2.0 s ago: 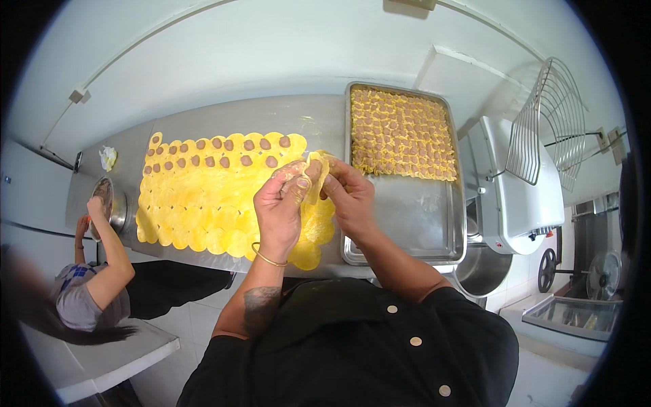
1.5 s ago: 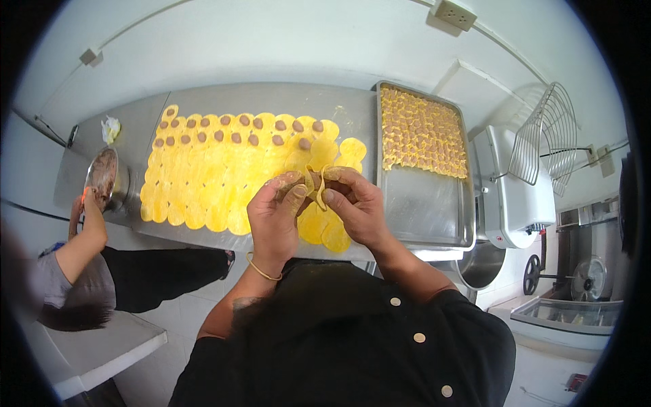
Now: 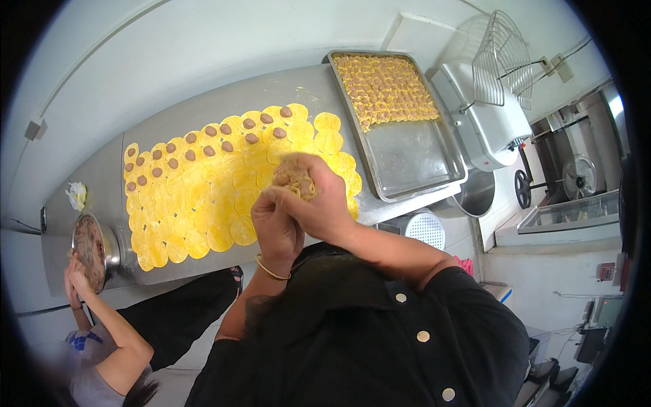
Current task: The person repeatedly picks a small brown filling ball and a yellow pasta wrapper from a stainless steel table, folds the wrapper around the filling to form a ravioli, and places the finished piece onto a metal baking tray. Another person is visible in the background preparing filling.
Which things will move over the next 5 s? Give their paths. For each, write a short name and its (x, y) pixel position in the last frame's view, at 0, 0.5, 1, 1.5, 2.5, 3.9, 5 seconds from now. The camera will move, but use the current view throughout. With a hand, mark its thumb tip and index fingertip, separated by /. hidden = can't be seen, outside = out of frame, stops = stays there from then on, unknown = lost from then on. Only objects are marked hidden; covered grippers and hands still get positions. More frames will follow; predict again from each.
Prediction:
yellow wrapper with brown filling: (298, 184) (359, 171) (388, 157) (365, 134) hidden hidden hidden
yellow wrapper with brown filling: (131, 153) (131, 153) (131, 153) (131, 153) (132, 153) (325, 126) (313, 222)
left hand: (285, 192)/(291, 181) (354, 179)/(356, 167) (368, 142)/(375, 146) (354, 128)/(353, 105) (233, 229)/(219, 221) (316, 127)/(316, 117) (294, 226)/(290, 213)
right hand: (274, 187)/(287, 155) (346, 178)/(350, 161) (390, 163)/(392, 149) (366, 140)/(370, 139) (153, 140)/(144, 148) (347, 129)/(342, 122) (315, 210)/(309, 203)

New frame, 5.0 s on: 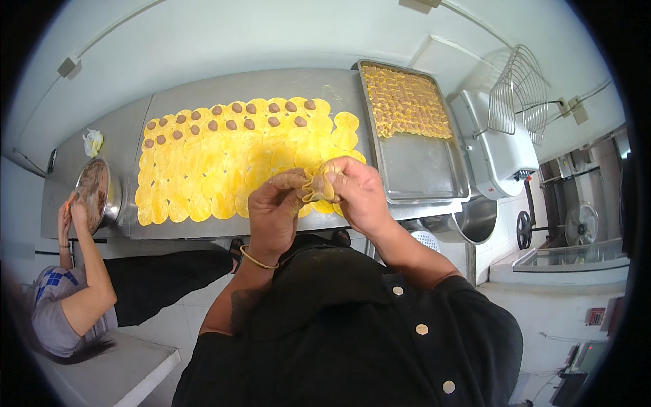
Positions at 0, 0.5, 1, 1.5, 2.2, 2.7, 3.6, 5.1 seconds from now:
yellow wrapper with brown filling: (319, 185) (293, 177) (309, 173) (346, 178) (417, 154) (400, 130) hidden hidden
yellow wrapper with brown filling: (151, 125) (151, 125) (151, 125) (151, 125) (151, 125) (151, 125) (257, 106) (334, 106)
left hand: (300, 190)/(299, 176) (291, 179)/(287, 167) (296, 185)/(301, 173) (328, 202)/(331, 192) (386, 147)/(390, 153) (382, 137)/(381, 114) (264, 190)/(262, 188) (338, 120)/(339, 115)
right hand: (323, 180)/(318, 173) (318, 182)/(328, 174) (283, 189)/(299, 139) (319, 194)/(332, 172) (400, 172)/(404, 158) (388, 144)/(393, 146) (257, 94)/(247, 94) (346, 107)/(346, 105)

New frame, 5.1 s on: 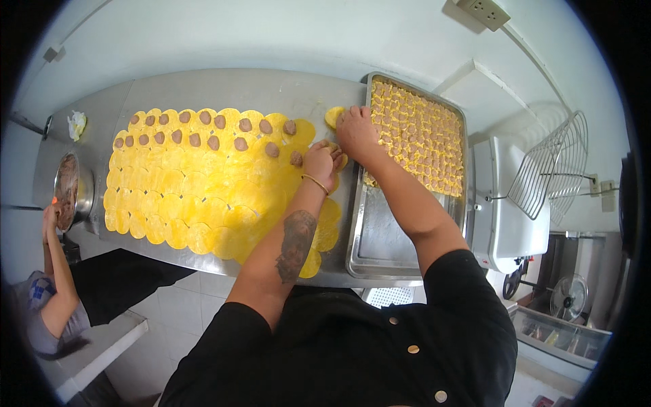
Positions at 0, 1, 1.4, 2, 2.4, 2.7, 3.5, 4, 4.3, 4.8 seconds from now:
yellow wrapper with brown filling: (336, 118) (300, 208) (277, 275) (261, 273) (287, 264) (311, 268) (398, 229) (395, 182) (401, 183) hidden
yellow wrapper with brown filling: (290, 127) (290, 127) (290, 127) (290, 127) (290, 127) (290, 127) (290, 127) (290, 127) (290, 127) (308, 121)
left hand: (330, 145)/(333, 138) (268, 225)/(273, 214) (242, 288)/(243, 279) (235, 290)/(230, 287) (264, 277)/(271, 268) (293, 276)/(303, 270) (384, 206)/(392, 212) (387, 181)/(397, 153) (380, 204)/(380, 174) (308, 195)/(298, 174)
right hand: (345, 130)/(346, 126) (308, 221)/(306, 204) (275, 290)/(276, 276) (267, 304)/(277, 300) (243, 285)/(285, 238) (282, 269)/(311, 248) (391, 238)/(401, 223) (391, 189)/(395, 189) (400, 193)/(403, 189) (334, 127)/(323, 123)

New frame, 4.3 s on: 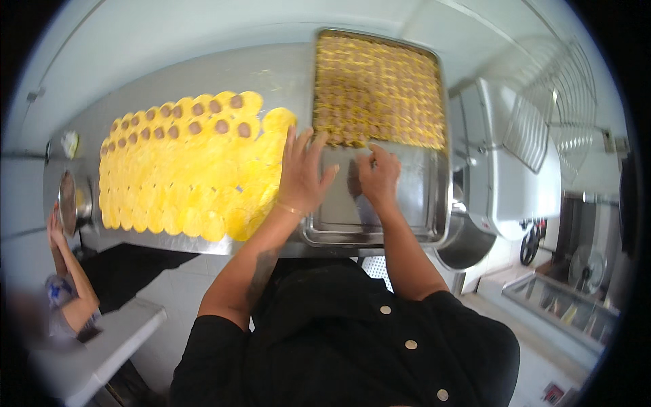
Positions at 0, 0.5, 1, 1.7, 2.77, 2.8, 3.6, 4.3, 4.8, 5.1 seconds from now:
yellow wrapper with brown filling: (236, 102) (255, 95) (264, 81) (251, 106) (215, 238) (210, 242) (174, 248) (237, 256) (333, 247) (362, 213)
left hand: (330, 167)/(321, 135) (248, 168)/(236, 149) (245, 97)/(249, 93) (238, 101)/(242, 89) (204, 241)/(203, 225) (199, 249)/(198, 235) (173, 249)/(166, 243) (223, 249)/(236, 234) (306, 236)/(331, 230) (337, 188)/(360, 192)
right hand: (359, 152)/(364, 148) (282, 96)/(273, 93) (274, 96)/(278, 90) (261, 112)/(258, 102) (230, 222)/(226, 210) (225, 225)/(221, 215) (202, 266)/(210, 262) (212, 242)/(240, 209) (310, 247)/(326, 226) (358, 217)/(371, 199)

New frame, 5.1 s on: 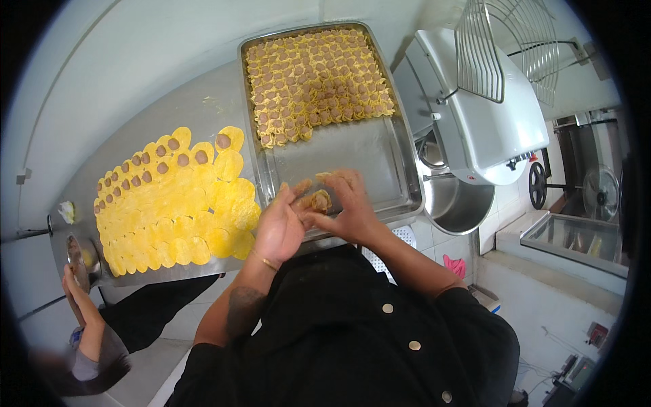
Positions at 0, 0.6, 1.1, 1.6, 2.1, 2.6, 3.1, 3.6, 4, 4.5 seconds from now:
yellow wrapper with brown filling: (316, 201) (320, 137) hidden hidden hidden hidden hidden hidden hidden hidden
yellow wrapper with brown filling: (173, 143) (173, 143) (173, 143) (191, 116) (190, 118) (176, 137) (187, 176) (169, 271) (151, 293) (140, 285)
left hand: (285, 184)/(312, 182) (308, 144)/(315, 147) (250, 188)/(262, 185) (171, 176)/(182, 172) (200, 122)/(203, 117) (162, 138)/(166, 126) (176, 186)/(175, 173) (165, 271)/(162, 258) (156, 281)/(154, 273) (148, 276)/(141, 271)
right hand: (315, 207)/(321, 185) (322, 146)/(328, 140) (270, 120)/(267, 115) (224, 107)/(217, 106) (204, 122)/(207, 116) (195, 141)/(192, 133) (197, 169)/(192, 162) (183, 259)/(181, 247) (169, 289)/(175, 282) (158, 295)/(151, 284)

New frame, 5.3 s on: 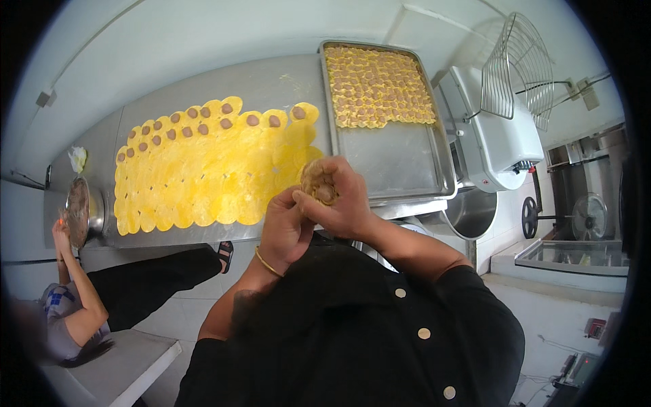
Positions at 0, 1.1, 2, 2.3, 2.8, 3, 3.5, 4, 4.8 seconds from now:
yellow wrapper with brown filling: (321, 189) (382, 130) hidden hidden hidden hidden hidden hidden hidden
yellow wrapper with brown filling: (227, 108) (227, 108) (246, 105) (276, 77) (268, 88) (276, 88) (339, 124) (373, 166) (294, 188)
left hand: (307, 200)/(319, 184) (375, 136)/(379, 137) (270, 151)/(280, 150) (231, 102)/(241, 101) (274, 90)/(278, 89) (273, 90)/(279, 86) (325, 129)/(327, 123) (346, 170)/(346, 157) (280, 193)/(280, 182)
right hand: (299, 198)/(309, 171) (382, 139)/(387, 138) (255, 104)/(245, 105) (296, 87)/(293, 84) (279, 97)/(282, 90) (289, 105)/(291, 101) (342, 124)/(335, 120) (377, 169)/(371, 155) (312, 191)/(317, 184)

